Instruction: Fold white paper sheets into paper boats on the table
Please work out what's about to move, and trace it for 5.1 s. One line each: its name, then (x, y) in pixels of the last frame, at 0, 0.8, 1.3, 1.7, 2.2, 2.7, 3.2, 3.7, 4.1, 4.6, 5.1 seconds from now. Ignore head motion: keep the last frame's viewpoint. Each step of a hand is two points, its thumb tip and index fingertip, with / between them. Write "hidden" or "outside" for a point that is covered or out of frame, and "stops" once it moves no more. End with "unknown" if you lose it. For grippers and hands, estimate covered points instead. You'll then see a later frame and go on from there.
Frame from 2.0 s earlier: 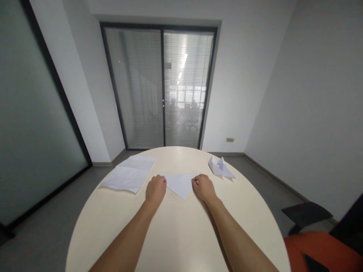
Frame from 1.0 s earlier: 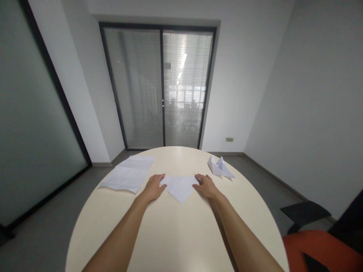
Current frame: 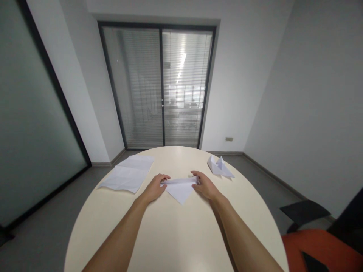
left hand: (164, 186)/(170, 179) (164, 186)/(167, 186) (169, 187)/(171, 186) (172, 188)/(173, 186) (181, 194)/(175, 180) (180, 193)/(176, 182) (179, 192)/(178, 183) (179, 191)/(179, 184) (175, 190)/(182, 183) (177, 188)/(177, 184) (182, 200)/(182, 187)
right hand: (194, 185)/(192, 172) (195, 185)/(188, 180) (195, 183)/(190, 180) (195, 181)/(193, 180) (187, 187)/(185, 181) (184, 190)/(182, 186) (185, 184)/(183, 184) (189, 185)/(190, 182) (190, 185)/(194, 187) (182, 193)/(179, 192) (185, 186)/(182, 181)

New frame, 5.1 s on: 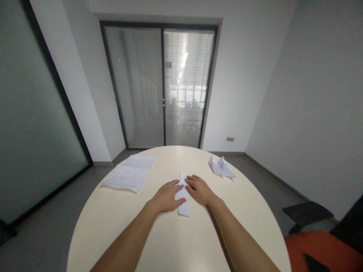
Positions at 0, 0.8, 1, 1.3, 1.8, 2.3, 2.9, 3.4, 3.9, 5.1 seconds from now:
partly folded white paper: (183, 193) (181, 190) (179, 187) (179, 186) (180, 187) (183, 184) (182, 176) (184, 178) (179, 172) (183, 173)
left hand: (184, 200)/(184, 187) (182, 194)/(181, 183) (178, 189)/(178, 181) (178, 189)/(178, 181) (181, 192)/(180, 180) (180, 188)/(180, 176) (178, 180)/(179, 176) (174, 178)/(175, 178) (170, 173)/(170, 176) (174, 173)/(175, 173)

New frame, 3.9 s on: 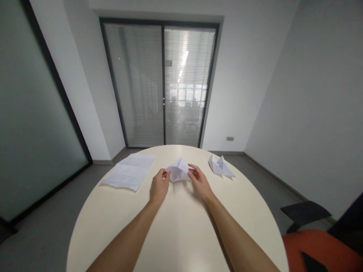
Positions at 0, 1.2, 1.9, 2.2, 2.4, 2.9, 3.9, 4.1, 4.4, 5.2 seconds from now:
partly folded white paper: (179, 171) (182, 172) (181, 182) (185, 186) (185, 187) (180, 185) (179, 181) (178, 181) (178, 182) (181, 184)
left hand: (169, 172)/(169, 175) (173, 172)/(174, 172) (173, 175)/(170, 169) (182, 187)/(183, 176) (184, 193)/(184, 183) (176, 185)/(179, 182) (174, 186)/(179, 183) (175, 186)/(179, 182) (175, 186)/(179, 182) (179, 192)/(184, 186)
right hand: (189, 172)/(187, 167) (186, 177)/(192, 160) (186, 173)/(186, 174) (187, 177)/(188, 174) (189, 179)/(189, 174) (183, 184)/(180, 185) (181, 191)/(180, 194) (182, 189)/(178, 190) (180, 190)/(179, 179) (181, 195)/(182, 180)

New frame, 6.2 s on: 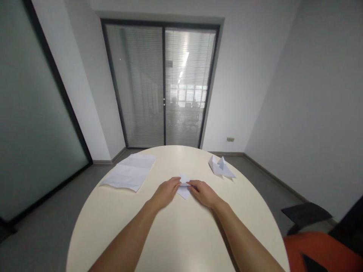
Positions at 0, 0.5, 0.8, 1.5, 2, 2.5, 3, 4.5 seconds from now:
left hand: (180, 185)/(183, 184) (177, 184)/(180, 184) (174, 185)/(179, 179) (179, 187)/(182, 187) (181, 193)/(182, 182) (179, 190)/(176, 180) (182, 191)/(181, 181) (181, 191)/(181, 183)
right hand: (189, 187)/(185, 189) (192, 182)/(189, 177) (192, 183)/(187, 178) (184, 190)/(180, 181) (185, 190)/(185, 179) (182, 191)/(183, 180) (186, 188)/(188, 179) (195, 184)/(193, 182)

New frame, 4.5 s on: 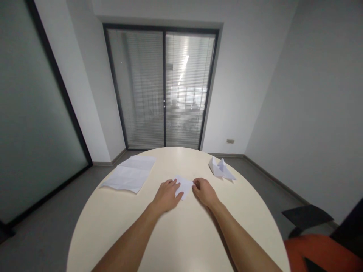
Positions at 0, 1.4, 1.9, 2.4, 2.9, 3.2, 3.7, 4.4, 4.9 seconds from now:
partly folded white paper: (183, 187) (185, 182) (186, 179) (182, 179) (183, 184) (183, 184) (183, 186) stops
left hand: (181, 193)/(181, 184) (176, 179)/(177, 179) (176, 179)/(176, 175) (172, 180)/(174, 176) (177, 190)/(180, 188) (176, 185)/(178, 181) (176, 188)/(181, 179) (180, 192)/(184, 186) (180, 191)/(183, 186)
right hand: (195, 185)/(193, 184) (189, 183)/(198, 168) (192, 183)/(189, 180) (195, 185)/(188, 181) (195, 189)/(188, 187) (192, 185)/(189, 181) (191, 187)/(184, 180) (187, 190)/(179, 187) (186, 191)/(183, 189)

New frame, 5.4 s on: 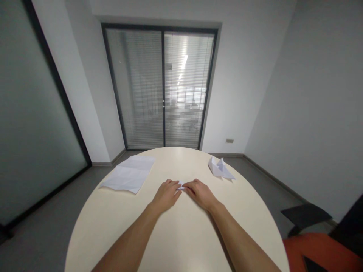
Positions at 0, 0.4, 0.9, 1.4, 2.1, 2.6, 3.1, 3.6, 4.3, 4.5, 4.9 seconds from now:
partly folded white paper: (181, 187) (182, 185) (181, 184) (182, 188) (182, 189) (182, 187) (183, 184) (188, 182) (184, 186) (182, 187) (182, 189)
left hand: (181, 191)/(184, 186) (181, 187)/(183, 188) (177, 186)/(180, 186) (177, 192)/(182, 182) (181, 193)/(182, 184) (180, 189)/(181, 183) (176, 182)/(178, 180) (178, 185)/(180, 182) (177, 186)/(182, 181) (177, 186)/(181, 185) (179, 189)/(180, 186)
right hand: (186, 188)/(182, 188) (185, 187)/(181, 187) (190, 188)/(182, 185) (192, 194)/(184, 191) (186, 192)/(182, 187) (185, 190)/(183, 185) (189, 182)/(188, 183) (195, 174)/(194, 173) (187, 184)/(183, 182) (185, 190)/(181, 187) (185, 192)/(181, 185)

